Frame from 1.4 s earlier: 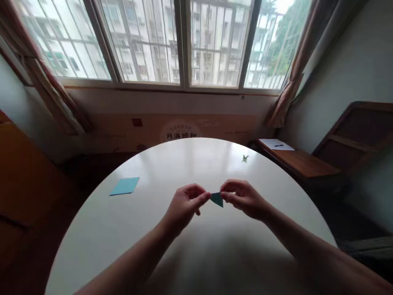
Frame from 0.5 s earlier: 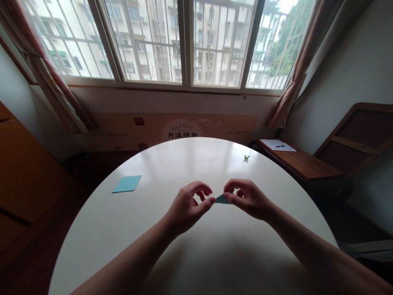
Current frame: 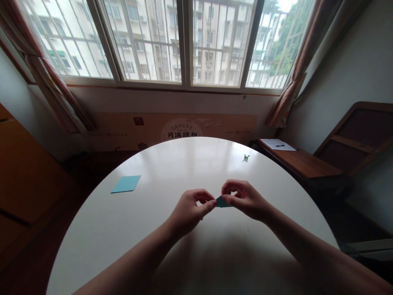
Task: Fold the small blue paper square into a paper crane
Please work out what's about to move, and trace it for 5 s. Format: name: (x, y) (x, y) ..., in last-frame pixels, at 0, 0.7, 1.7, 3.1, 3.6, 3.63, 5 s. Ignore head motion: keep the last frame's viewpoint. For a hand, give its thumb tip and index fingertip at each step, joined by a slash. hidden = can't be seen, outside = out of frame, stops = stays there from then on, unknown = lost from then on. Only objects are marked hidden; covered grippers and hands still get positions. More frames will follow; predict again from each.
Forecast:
folded blue origami paper: (221, 202) (219, 210) (208, 196) (205, 199) (209, 190) (210, 190) (210, 204)
left hand: (218, 202)/(216, 206) (219, 208)/(219, 209) (208, 192)/(203, 194) (207, 194)/(201, 198) (211, 191)/(205, 198) (210, 190)/(205, 198) (215, 200)/(209, 205)
right hand: (220, 199)/(221, 199) (220, 210)/(220, 211) (214, 198)/(209, 187) (205, 200)/(203, 194) (210, 195)/(211, 198) (211, 195)/(212, 199) (212, 201)/(212, 209)

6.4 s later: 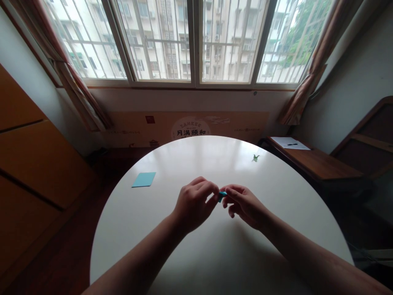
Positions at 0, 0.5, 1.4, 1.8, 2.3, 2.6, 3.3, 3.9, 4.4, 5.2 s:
folded blue origami paper: (222, 195) (226, 188) (231, 186) (228, 190) (225, 185) (226, 187) (225, 192) (229, 190) (224, 190) (227, 192)
left hand: (220, 194)/(219, 200) (214, 191)/(225, 190) (228, 198)/(234, 188) (227, 192)/(231, 191) (233, 191)/(234, 189) (233, 194)/(236, 193) (234, 204)/(237, 200) (227, 190)/(222, 177) (228, 189)/(225, 189) (227, 192)/(226, 190)
right hand: (225, 189)/(220, 194) (228, 185)/(223, 187) (238, 184)/(232, 181) (235, 192)/(232, 185) (230, 199)/(228, 187) (232, 196)/(229, 189) (232, 201)/(227, 195) (235, 193)/(232, 187) (224, 201)/(221, 193) (225, 195)/(223, 191)

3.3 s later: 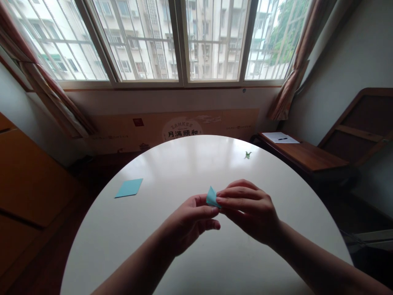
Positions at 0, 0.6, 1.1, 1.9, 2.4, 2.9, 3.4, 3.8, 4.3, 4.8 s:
folded blue origami paper: (212, 198) (218, 195) (213, 195) (216, 197) (216, 198) (218, 188) (218, 192) (214, 206) (216, 207) (216, 199)
left hand: (223, 211)/(227, 206) (216, 196)/(211, 180) (217, 194)/(214, 193) (217, 197)/(216, 195) (212, 193)/(215, 195) (213, 189)/(214, 191) (211, 191)/(208, 184) (215, 201)/(219, 195) (214, 201)/(218, 203) (214, 198)/(216, 192)
right hand: (222, 207)/(214, 203) (224, 198)/(221, 192) (213, 208)/(211, 199) (215, 200)/(212, 195) (216, 198)/(214, 194) (216, 201)/(215, 183) (220, 198)/(221, 177) (217, 212)/(213, 182) (215, 214)/(212, 182) (221, 204)/(220, 193)

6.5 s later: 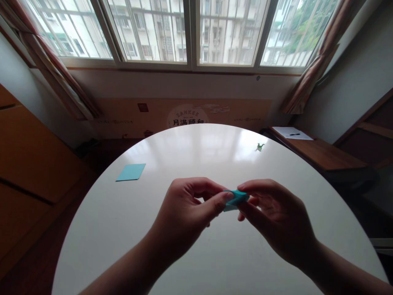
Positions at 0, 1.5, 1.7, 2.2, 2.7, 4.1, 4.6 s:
folded blue origami paper: (235, 199) (238, 199) (240, 197) (240, 197) (239, 198) (235, 192) (232, 190)
left hand: (234, 198)/(236, 201) (241, 197)/(236, 207) (234, 188)/(237, 203) (238, 198)/(238, 206) (236, 193)/(233, 199) (231, 187)/(232, 193) (231, 185)/(227, 192)
right hand: (239, 205)/(239, 193) (239, 202)/(240, 175) (241, 200)/(243, 170) (239, 201)/(242, 172) (237, 200)/(239, 170) (242, 192)/(241, 189) (237, 191)/(235, 192)

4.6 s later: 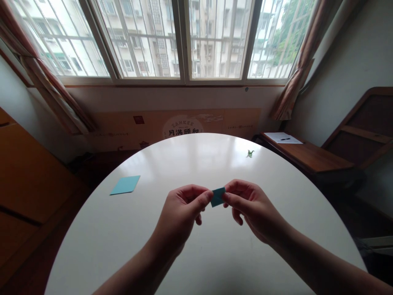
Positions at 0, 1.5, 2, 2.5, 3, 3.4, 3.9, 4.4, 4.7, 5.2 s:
folded blue origami paper: (217, 197) (219, 199) (219, 204) (218, 206) (215, 205) (216, 201) (215, 196) (223, 202) (224, 209) (223, 210)
left hand: (216, 192)/(213, 200) (217, 195)/(216, 196) (217, 196)/(218, 199) (218, 200)/(219, 203) (215, 195)/(214, 201) (216, 193)/(215, 199) (211, 195)/(212, 199) (216, 205)/(221, 207) (215, 213)/(226, 211) (218, 217)/(226, 220)
right hand: (221, 197)/(221, 199) (222, 206)/(219, 208) (220, 200)/(220, 203) (218, 205)/(220, 208) (218, 201)/(222, 204) (220, 196)/(222, 199) (217, 200)/(217, 192) (222, 207)/(222, 202) (226, 211)/(225, 211) (229, 212)/(225, 219)

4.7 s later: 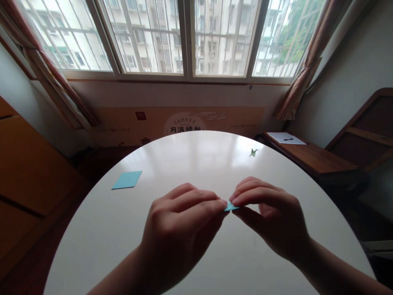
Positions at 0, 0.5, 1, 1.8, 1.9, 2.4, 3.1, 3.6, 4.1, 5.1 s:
folded blue origami paper: (230, 206) (230, 208) (230, 215) (216, 223) (217, 222) (222, 215) (224, 196) (224, 197) (222, 190) (229, 201)
left hand: (221, 210)/(233, 209) (223, 215)/(234, 218) (226, 216)/(235, 231) (215, 234)/(226, 236) (215, 233)/(226, 234) (205, 223)/(213, 225) (222, 198)/(220, 195) (223, 196)/(222, 205) (219, 192)/(220, 196) (222, 200)/(224, 196)
right hand: (232, 209)/(232, 209) (235, 210)/(231, 217) (234, 218)/(236, 231) (229, 223)/(229, 233) (229, 222)/(230, 232) (232, 214)/(234, 224) (228, 192)/(229, 193) (227, 194)/(225, 197) (226, 191)/(227, 195) (225, 196)/(225, 206)

